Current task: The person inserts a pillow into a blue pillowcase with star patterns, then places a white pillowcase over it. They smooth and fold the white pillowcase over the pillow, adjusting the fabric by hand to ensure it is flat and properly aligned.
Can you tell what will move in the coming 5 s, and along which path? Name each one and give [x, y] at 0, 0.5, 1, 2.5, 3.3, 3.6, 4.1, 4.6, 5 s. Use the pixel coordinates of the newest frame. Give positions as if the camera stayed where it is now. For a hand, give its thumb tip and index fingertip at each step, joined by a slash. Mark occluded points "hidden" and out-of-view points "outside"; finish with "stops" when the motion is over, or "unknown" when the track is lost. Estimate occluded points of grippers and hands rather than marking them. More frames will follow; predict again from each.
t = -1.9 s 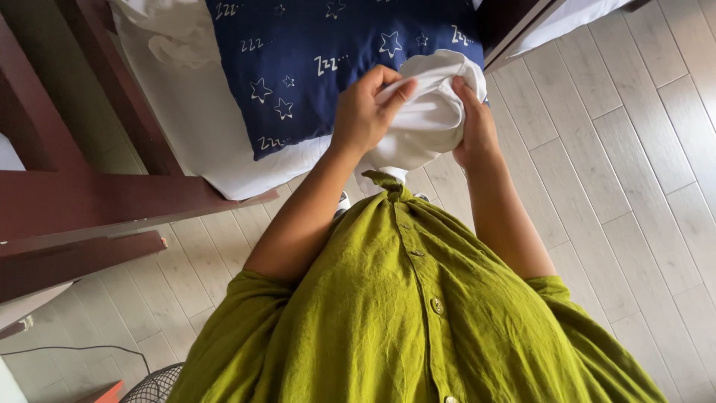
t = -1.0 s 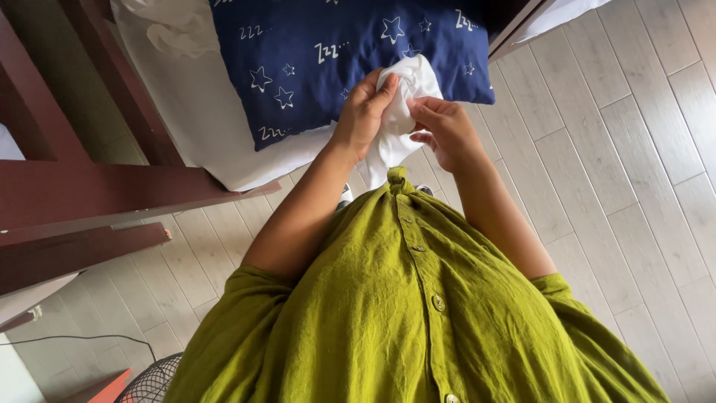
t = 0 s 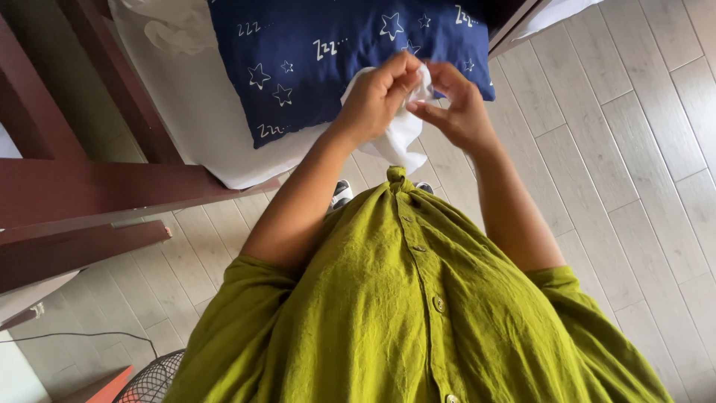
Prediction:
white pillowcase: [401, 121] [431, 103] [419, 108] [431, 106] [392, 108] [399, 140] [465, 110] [433, 125] [418, 117]
left hand: [418, 77]/[414, 73] [379, 116]/[382, 90] [363, 67]/[371, 67] [432, 95]/[411, 96] [342, 41]/[342, 38] [419, 85]/[416, 80] [395, 135]/[386, 132] [393, 119]/[385, 110] [387, 119]/[380, 99]
right hand: [411, 99]/[425, 71] [497, 31]/[502, 30] [507, 60]/[543, 42] [449, 99]/[445, 98] [444, 116]/[457, 103] [398, 109]/[413, 80] [526, 45]/[554, 50] [499, 106]/[556, 42] [487, 90]/[482, 80]

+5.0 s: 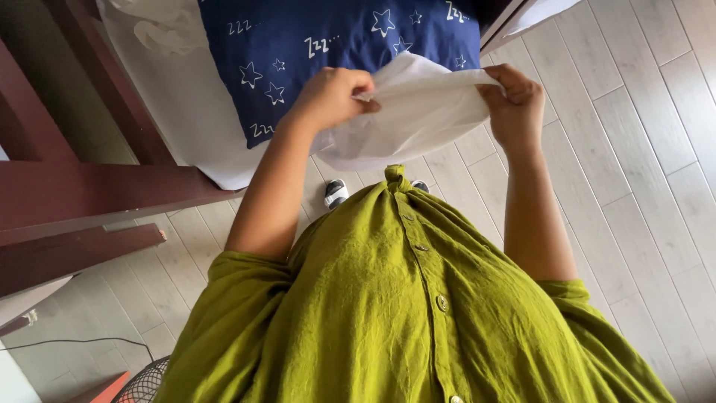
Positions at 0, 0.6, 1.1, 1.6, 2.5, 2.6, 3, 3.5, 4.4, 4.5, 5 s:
white pillowcase: [412, 112] [415, 129] [414, 120] [445, 101] [466, 107] [469, 113] [453, 121] [438, 101] [433, 121] [433, 121] [452, 117]
left hand: [381, 114]/[374, 94] [415, 76]/[398, 106] [412, 86]/[401, 84] [435, 110]/[426, 119] [460, 108]/[468, 104] [458, 103]/[472, 93] [450, 103]/[466, 75] [453, 105]/[465, 83] [427, 65]/[430, 71] [423, 62]/[427, 67] [440, 115]/[447, 105]
right hand: [479, 84]/[474, 75] [431, 94]/[423, 104] [438, 78]/[434, 86] [501, 30]/[516, 19] [520, 71]/[518, 72] [521, 69]/[518, 71] [505, 72]/[504, 79] [474, 89]/[473, 90] [467, 102]/[463, 103] [468, 100]/[464, 100] [493, 98]/[487, 96]

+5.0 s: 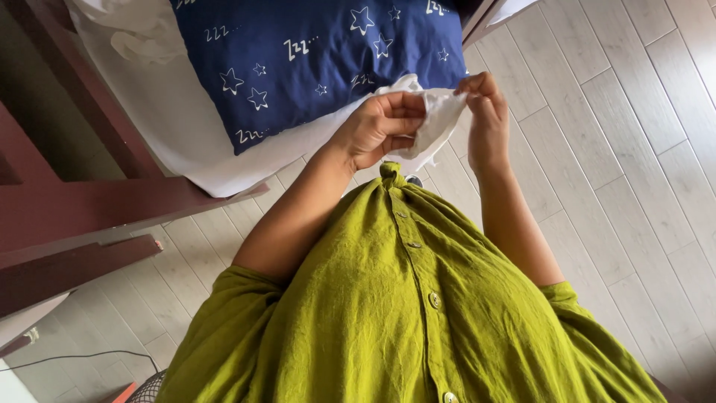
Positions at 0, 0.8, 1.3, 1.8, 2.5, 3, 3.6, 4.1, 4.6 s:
white pillowcase: [431, 118] [429, 107] [466, 106] [469, 108] [410, 111] [360, 142] [341, 25] [304, 4] outside
left hand: [418, 117]/[425, 107] [454, 98]/[433, 94] [403, 97]/[388, 98] [336, 103]/[327, 103] [260, 147]/[267, 138] [217, 202]/[200, 170] outside [182, 21]/[147, 38] outside
right hand: [472, 97]/[465, 94] [464, 87]/[463, 95] [598, 48]/[577, 72] [663, 44]/[631, 68] [583, 40]/[574, 61] [533, 63]/[528, 42] outside outside outside

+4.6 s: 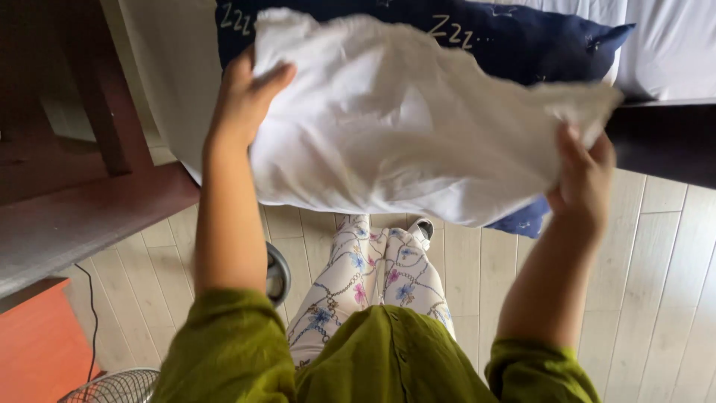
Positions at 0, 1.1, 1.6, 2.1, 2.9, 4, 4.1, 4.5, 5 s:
white pillowcase: [408, 123] [406, 107] [409, 104] [386, 108] [396, 112] [399, 116] [400, 115] [400, 139] [425, 122]
left hand: [291, 69]/[284, 46] [345, 20]/outside [321, 17]/outside [403, 32]/[374, 11] [315, 52]/[304, 23] [325, 166]/[305, 140] [283, 169]/[250, 150] [292, 208]/[285, 185] [274, 31]/[271, 19]
right hand: [567, 126]/[567, 110] [546, 39]/[551, 65] [343, 74]/[355, 29] [501, 75]/[529, 50] [401, 96]/[432, 55] [480, 158]/[519, 134] [481, 163]/[519, 139] [490, 231]/[488, 219] [621, 53]/[648, 13]

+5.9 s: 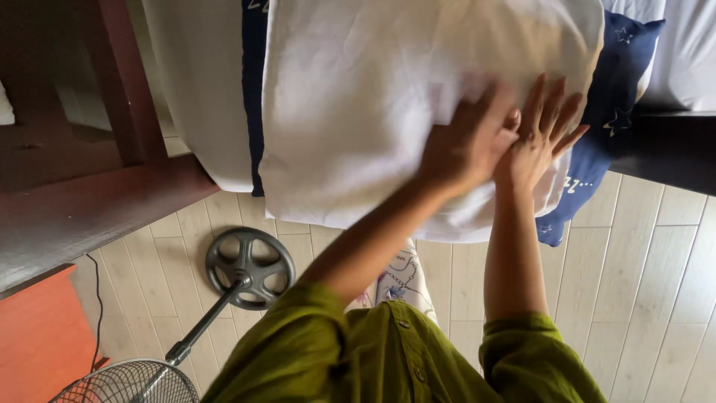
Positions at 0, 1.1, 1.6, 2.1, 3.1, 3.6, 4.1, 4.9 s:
white pillowcase: [414, 106] [425, 96] [417, 95] [419, 95] [422, 96] [434, 82] [419, 83] [417, 83]
left hand: [508, 134]/[501, 84] [326, 31]/outside [514, 53]/[523, 28] unknown
right hand: [518, 110]/[543, 77] [537, 42]/[562, 13] [541, 55]/[570, 27] [543, 45]/[572, 17] [553, 161]/[558, 145] [585, 71]/[590, 75] [540, 168]/[570, 154] [432, 117]/[458, 81]

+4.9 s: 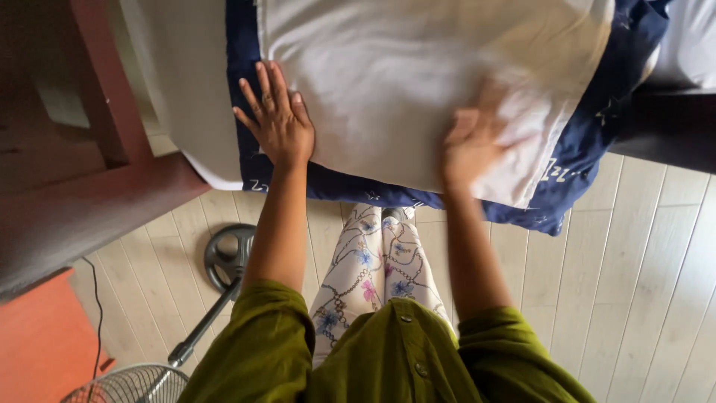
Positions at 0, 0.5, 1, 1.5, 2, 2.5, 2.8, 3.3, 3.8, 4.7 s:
white pillowcase: [423, 81] [426, 72] [426, 77] [424, 81] [419, 81] [422, 72] [427, 73] [442, 84] [426, 103] [416, 104]
left hand: [295, 94]/[274, 65] [300, 95]/[276, 65] [540, 133]/[557, 94] [269, 29]/outside [409, 128]/[402, 93] [283, 126]/[245, 103] [265, 84]/[257, 91] [241, 103]/[231, 59] [403, 140]/[395, 101] [532, 142]/[549, 107]
right hand: [439, 115]/[465, 77] [500, 118]/[533, 91] [515, 126]/[550, 105] [505, 128]/[541, 103] [503, 126]/[542, 102] [522, 170]/[583, 148] [552, 152]/[579, 128] [636, 174]/[648, 125] [522, 153]/[543, 120] [473, 100]/[521, 80]

